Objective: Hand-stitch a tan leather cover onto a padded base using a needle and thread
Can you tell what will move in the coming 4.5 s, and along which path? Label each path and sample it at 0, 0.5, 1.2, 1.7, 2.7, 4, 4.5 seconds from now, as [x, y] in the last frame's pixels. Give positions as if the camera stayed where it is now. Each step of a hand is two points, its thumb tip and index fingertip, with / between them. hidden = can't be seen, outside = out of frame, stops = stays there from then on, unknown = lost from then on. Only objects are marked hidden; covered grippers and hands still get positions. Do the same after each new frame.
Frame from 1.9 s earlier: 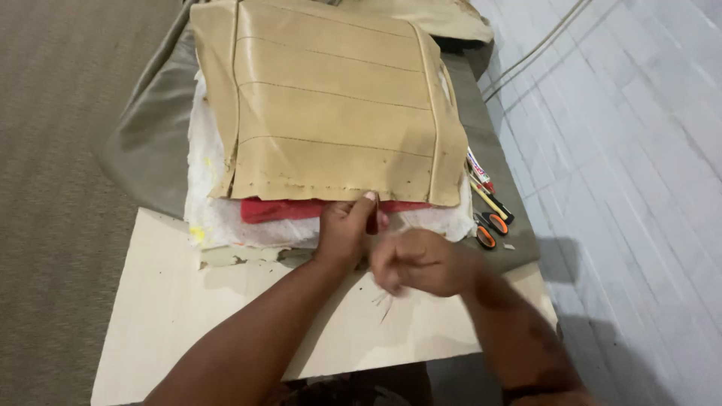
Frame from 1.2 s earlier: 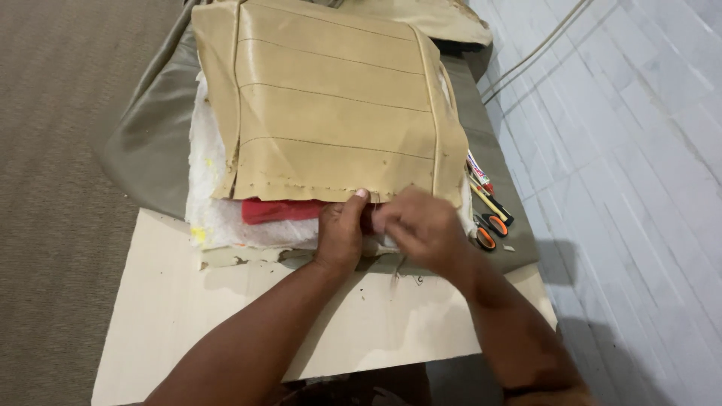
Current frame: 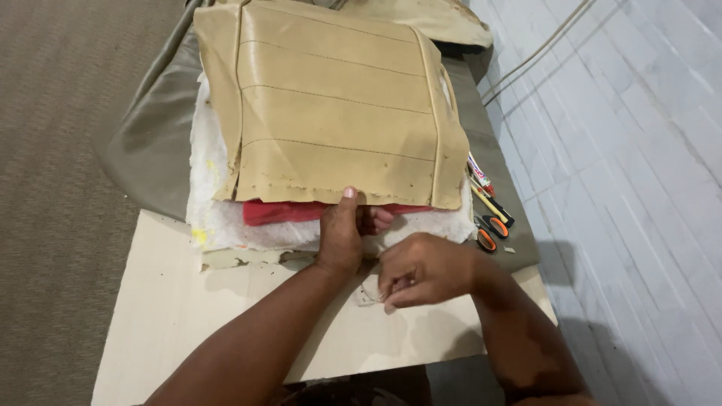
tan leather cover with padded base: [334, 109] [332, 108] [334, 109] [340, 111] [350, 119] [338, 113] [334, 109]
needle with thread: [378, 300] [387, 194] [380, 196] [376, 196] [382, 203] [363, 194] [335, 179]
left hand: [351, 187]/[387, 214] [374, 202]/[379, 214] [344, 194]/[364, 210] [351, 196]/[370, 214] [346, 199]/[370, 220] [351, 195]/[365, 212] [341, 190]/[349, 221]
right hand: [381, 303]/[383, 300] [411, 194]/[396, 191] [397, 195]/[393, 192] [392, 200]/[387, 195] [405, 210]/[394, 203] [372, 194]/[370, 193] [340, 186]/[347, 180]

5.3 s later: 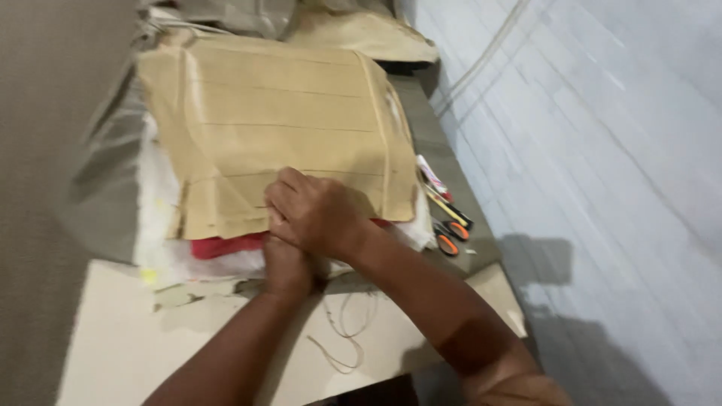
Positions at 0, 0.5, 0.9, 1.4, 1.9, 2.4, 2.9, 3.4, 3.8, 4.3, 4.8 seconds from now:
needle with thread: [264, 206] [272, 210] [292, 204] [321, 215] [346, 224] [317, 211] [351, 227] [314, 216] [314, 214] [319, 222] [347, 244]
left hand: [303, 223]/[307, 225] [290, 227]/[299, 233] [303, 226]/[298, 250] [290, 212]/[313, 223] [298, 210]/[323, 234] [304, 207]/[323, 225] [300, 206]/[322, 232] [296, 210]/[315, 227] [296, 210]/[315, 226] [295, 214]/[315, 229] [294, 207]/[322, 223]
right hand: [265, 206]/[279, 203] [286, 206]/[279, 208] [302, 206]/[297, 201] [312, 234]/[304, 217] [353, 234]/[361, 230] [316, 213]/[318, 210] [364, 250]/[360, 242] [307, 226]/[317, 208] [318, 213]/[318, 209] [323, 217]/[327, 217] [350, 260]/[352, 252]

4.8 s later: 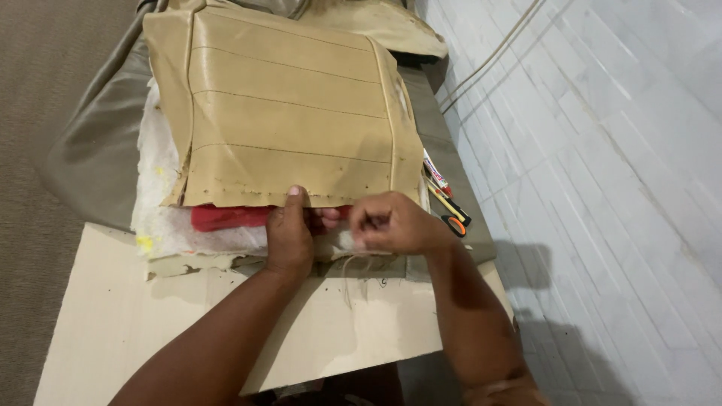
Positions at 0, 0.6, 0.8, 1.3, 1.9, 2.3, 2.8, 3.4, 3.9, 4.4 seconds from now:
needle with thread: [350, 231] [334, 198] [341, 184] [334, 189] [340, 196] [339, 197] [334, 197] stops
left hand: [297, 189]/[324, 209] [321, 193]/[330, 211] [320, 196]/[330, 211] [327, 201]/[331, 213] [326, 202]/[331, 213] [327, 203]/[330, 215] [312, 195]/[324, 212] stops
right hand: [352, 247]/[354, 240] [341, 200]/[339, 191] [359, 187]/[343, 177] [362, 186]/[346, 186] [367, 196]/[354, 193] [362, 195]/[350, 193] [351, 197]/[344, 196] [343, 196]/[337, 193] [336, 199]/[334, 194] [338, 200]/[334, 192]

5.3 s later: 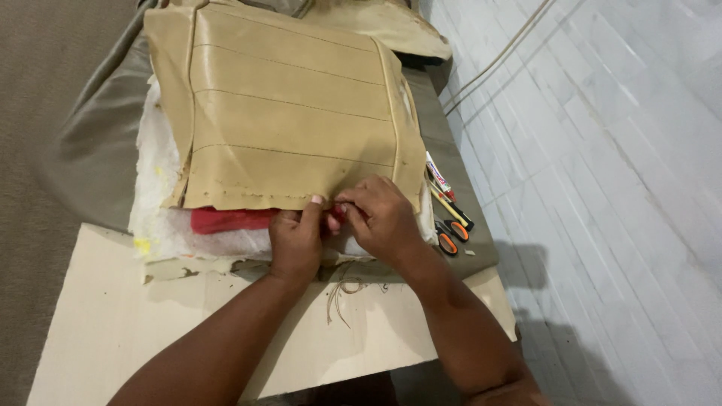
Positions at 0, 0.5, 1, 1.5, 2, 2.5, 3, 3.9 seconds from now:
needle with thread: [332, 203] [331, 202] [331, 201] [334, 204] [332, 193] [334, 180] [332, 183] [330, 197]
left hand: [321, 200]/[337, 224] [320, 200]/[336, 223] [320, 199]/[334, 224] [319, 207]/[334, 229] [318, 209]/[334, 236] [318, 217]/[336, 240] [320, 214]/[337, 241] [319, 201]/[337, 228]
right hand: [343, 203]/[340, 197] [340, 204]/[337, 197] [340, 202]/[339, 197] [343, 203]/[342, 199] [343, 192]/[342, 191] [343, 179]/[344, 181] [343, 181]/[341, 180] [341, 195]/[341, 194]

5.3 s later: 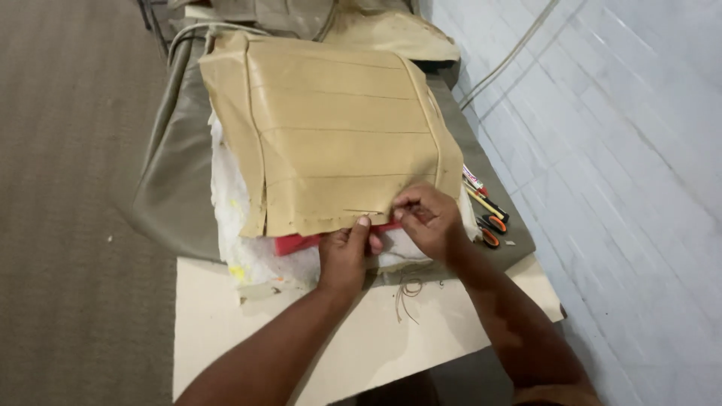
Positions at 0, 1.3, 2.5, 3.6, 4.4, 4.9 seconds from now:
tan leather cover with padded base: [336, 135] [343, 136] [348, 124] [336, 132] stops
needle with thread: [365, 211] [365, 299] [368, 302] [368, 290] [393, 229] [380, 215]
right hand: [393, 212]/[394, 204] [369, 278]/[369, 272] [377, 280]/[378, 279] [365, 278]/[376, 284] [392, 234]/[405, 229] [380, 219]/[383, 212]

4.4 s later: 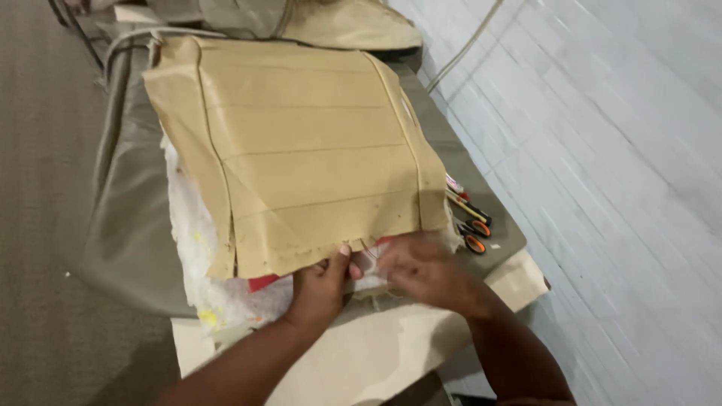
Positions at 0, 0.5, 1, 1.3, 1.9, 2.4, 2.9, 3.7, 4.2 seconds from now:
tan leather cover with padded base: [307, 152] [309, 152] [311, 158] [309, 152] [307, 150] [318, 152] [337, 150] [346, 150] [339, 149]
needle with thread: [375, 257] [360, 240] [361, 250] [361, 274] [354, 243] [384, 226] [389, 221] [358, 297] [361, 248]
left hand: [347, 252]/[361, 273] [341, 240]/[350, 268] [348, 229]/[329, 221] [343, 239]/[348, 267] [333, 237]/[346, 273] [344, 247]/[348, 284] [340, 235]/[337, 254] [358, 314]/[359, 311] [331, 249]/[333, 276]
right hand: [374, 263]/[388, 255] [361, 245]/[363, 237] [368, 247]/[367, 240] [364, 282]/[382, 281] [354, 243]/[359, 238] [382, 218]/[400, 213] [393, 221]/[390, 218] [362, 296]/[366, 270] [379, 242]/[376, 242]

